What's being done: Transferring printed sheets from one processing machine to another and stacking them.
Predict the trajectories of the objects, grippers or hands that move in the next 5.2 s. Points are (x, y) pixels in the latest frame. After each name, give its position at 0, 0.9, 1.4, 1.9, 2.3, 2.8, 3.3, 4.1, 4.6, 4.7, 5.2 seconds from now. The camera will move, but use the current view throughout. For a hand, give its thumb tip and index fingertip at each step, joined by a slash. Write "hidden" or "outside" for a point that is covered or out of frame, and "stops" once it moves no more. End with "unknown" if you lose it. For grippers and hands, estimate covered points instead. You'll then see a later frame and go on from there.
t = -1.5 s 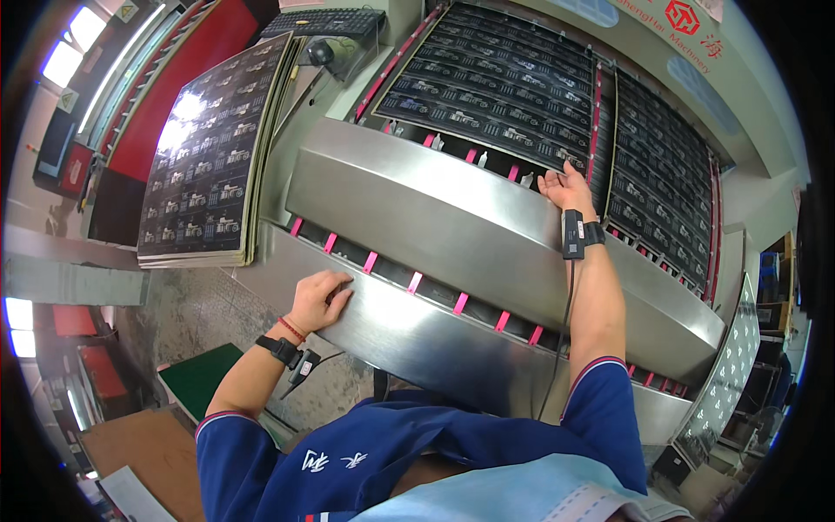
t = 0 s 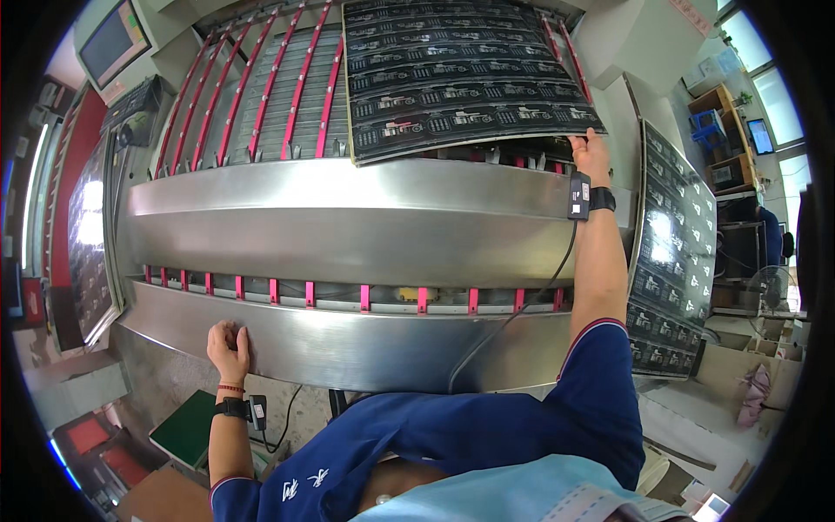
black printed sheet: (463, 76) (470, 75) (471, 76) (472, 76) (473, 80) (486, 69) (483, 54) (463, 165) (482, 152) (488, 158) (421, 237)
black printed sheet: (454, 79) (454, 79) (454, 79) (454, 79) (454, 79) (462, 77) (461, 64) (453, 171) (468, 169) (470, 173) (421, 276)
left hand: (240, 329)/(232, 327) (240, 329)/(231, 327) (240, 329)/(230, 328) (241, 329)/(231, 329) (241, 329)/(231, 329) (244, 321)/(229, 326) (247, 323)/(231, 331) (255, 246)/(266, 248) (334, 184)/(321, 191) (328, 193)/(321, 200) (273, 344)/(275, 337)
right hand: (587, 131)/(582, 126) (574, 145)/(580, 142) (543, 160)/(558, 137) (541, 153)/(548, 139) (554, 135)/(553, 137) (548, 126)/(550, 130) (549, 123)/(549, 120) (576, 272)/(569, 261) (561, 294)/(558, 281) (561, 301)/(559, 287) (534, 432)/(530, 424)

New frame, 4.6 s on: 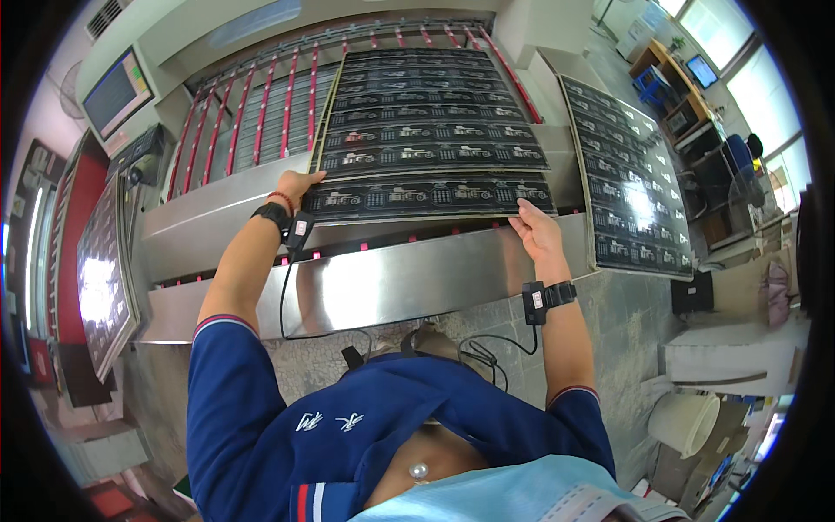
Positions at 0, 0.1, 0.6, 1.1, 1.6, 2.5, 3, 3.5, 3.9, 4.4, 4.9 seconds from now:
black printed sheet: (424, 111) (427, 114) (402, 209) (383, 230) (376, 215) (400, 241) (400, 241) (400, 231) (399, 231) (419, 223) (487, 218)
black printed sheet: (424, 141) (427, 142) (411, 246) (393, 266) (388, 256) (411, 254) (407, 249) (409, 239) (408, 238) (431, 230) (491, 255)
left hand: (324, 170)/(315, 182) (321, 177)/(316, 186) (286, 303)/(288, 299) (298, 365)/(299, 355) (301, 362)/(300, 350) (314, 382)/(308, 356) (296, 360)/(307, 352) (302, 353)/(314, 350) (303, 345)/(310, 337) (316, 350)/(320, 340) (344, 305)/(352, 297)
right hand: (525, 208)/(520, 201) (526, 212)/(522, 205) (549, 336)/(542, 331) (536, 272)/(546, 291) (533, 265)/(538, 280) (550, 314)/(549, 312) (540, 296)/(530, 301) (538, 279)/(535, 280) (545, 274)/(540, 285) (571, 261)/(569, 272) (615, 334)/(611, 334)

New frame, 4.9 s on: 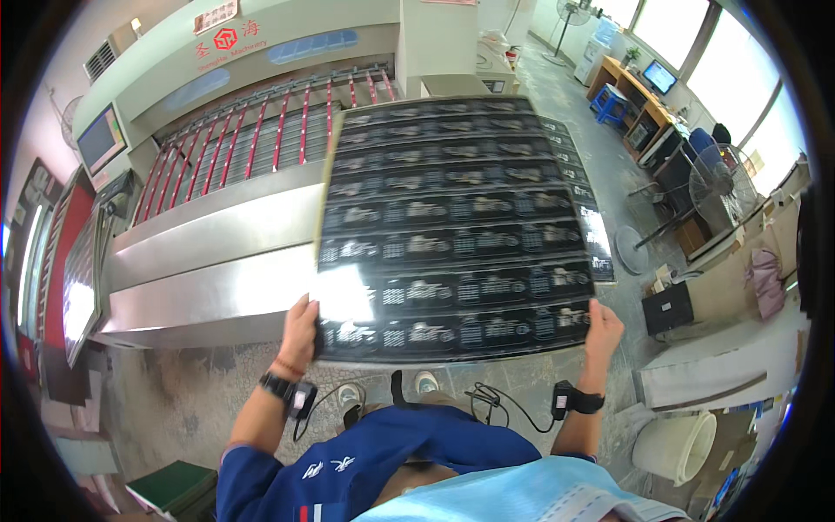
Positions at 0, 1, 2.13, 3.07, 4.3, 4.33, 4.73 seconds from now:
black printed sheet: (450, 224) (455, 235) (440, 200) stops
black printed sheet: (450, 230) (448, 248) hidden hidden hidden hidden hidden
black printed sheet: (81, 284) (81, 284) (81, 284) (81, 284) (79, 312) stops
left hand: (317, 306)/(325, 300) (376, 336)/(380, 316) (223, 470)/(217, 464) (115, 421)/(112, 418) (75, 365)/(75, 362) stops
right hand: (593, 303)/(589, 308) (562, 308)/(571, 309) (197, 401)/(199, 399) (101, 333)/(105, 333) (96, 326)/(101, 326) (98, 330)/(103, 331) (104, 318)/(109, 312)

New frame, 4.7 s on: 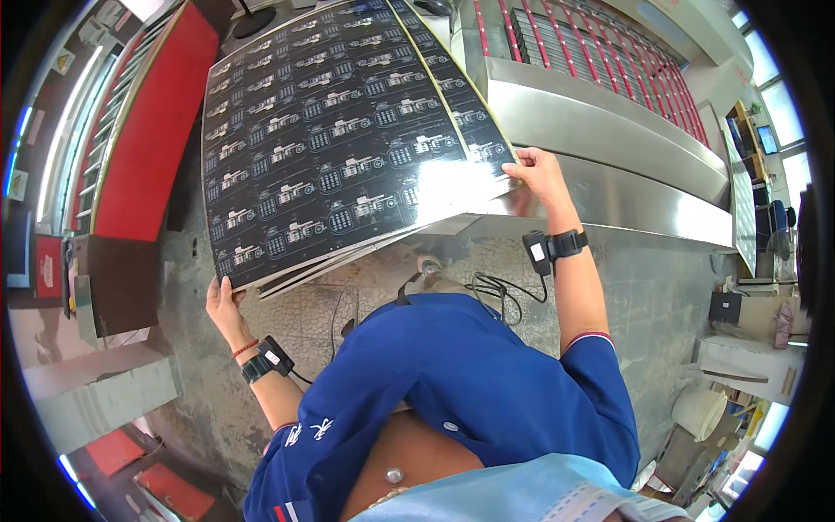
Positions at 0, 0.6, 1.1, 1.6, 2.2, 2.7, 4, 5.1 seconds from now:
black printed sheet: (326, 137) (333, 136) (338, 137) (341, 140) (339, 147) (352, 154) (580, 175) (585, 43)
black printed sheet: (359, 134) (362, 133) (350, 141) (342, 143) (337, 164) (358, 181) (623, 212) (614, 52)
left hand: (224, 279)/(222, 271) (227, 276)/(226, 271) (223, 271)/(224, 270) (229, 292)/(241, 298) (245, 310)/(265, 321) (252, 298)/(264, 300) (500, 301)/(499, 290) (537, 31)/(536, 46)
right hand: (508, 165)/(511, 157) (523, 143)/(528, 157) (491, 204)/(492, 219) (512, 199)/(513, 211) (526, 207)/(523, 224) (528, 197)/(525, 215) (680, 280)/(672, 281) (685, 106)/(678, 111)

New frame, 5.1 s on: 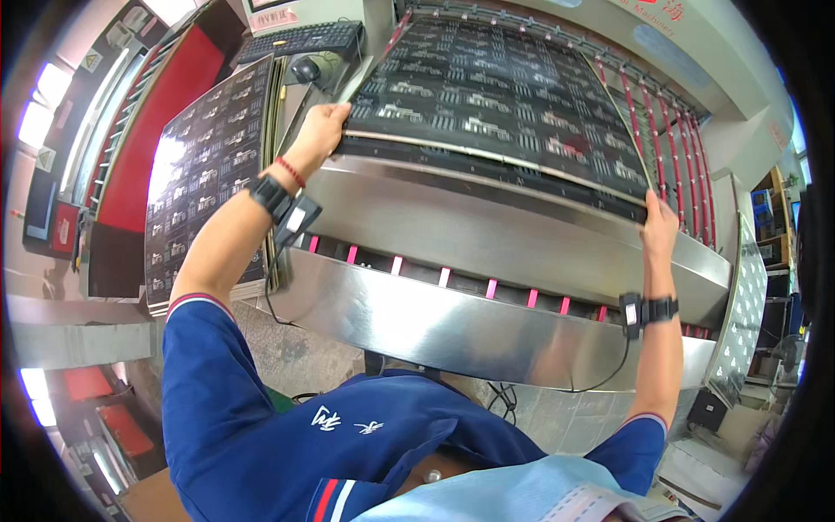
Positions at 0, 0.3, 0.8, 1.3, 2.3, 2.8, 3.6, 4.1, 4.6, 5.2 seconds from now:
black printed sheet: (496, 91) (476, 75) (476, 78) (477, 91) stops
black printed sheet: (492, 108) (473, 90) (473, 90) (474, 103) stops
left hand: (348, 105)/(355, 123) (358, 90)/(354, 107) (382, 116)/(372, 115) (396, 129)/(377, 117) (397, 133)/(377, 121) (421, 136)/(437, 96) (429, 142)/(442, 98) stops
right hand: (650, 193)/(641, 199) (602, 142)/(603, 156) (567, 146)/(568, 154) (568, 172)/(568, 173) (567, 166)/(569, 172) (565, 166)/(570, 177) (571, 165)/(581, 186) (564, 147)/(574, 158) (463, 146)/(466, 145) (470, 150)/(466, 150)

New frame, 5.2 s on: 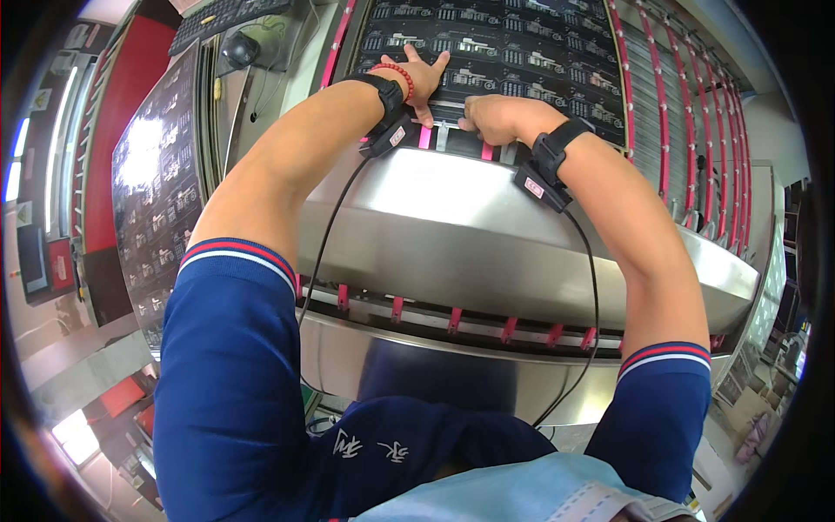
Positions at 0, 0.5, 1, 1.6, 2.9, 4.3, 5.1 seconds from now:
black printed sheet: (496, 50) (489, 49) (497, 49) (520, 53) (507, 52) (701, 147) (701, 158)
black printed sheet: (492, 65) (485, 65) (488, 64) (501, 66) (490, 65) (525, 60) (525, 60)
left hand: (427, 128)/(444, 52) (499, 130)/(484, 65) (503, 131)/(489, 78) (540, 143)/(523, 68) (589, 149)/(592, 105) (635, 155)/(623, 155) (654, 178)/(627, 150)
right hand: (485, 133)/(479, 129) (540, 138)/(533, 135) (604, 154)/(572, 145) (579, 147)/(578, 138) (613, 127)/(617, 135) (733, 218)/(731, 219) (738, 223)/(737, 228)

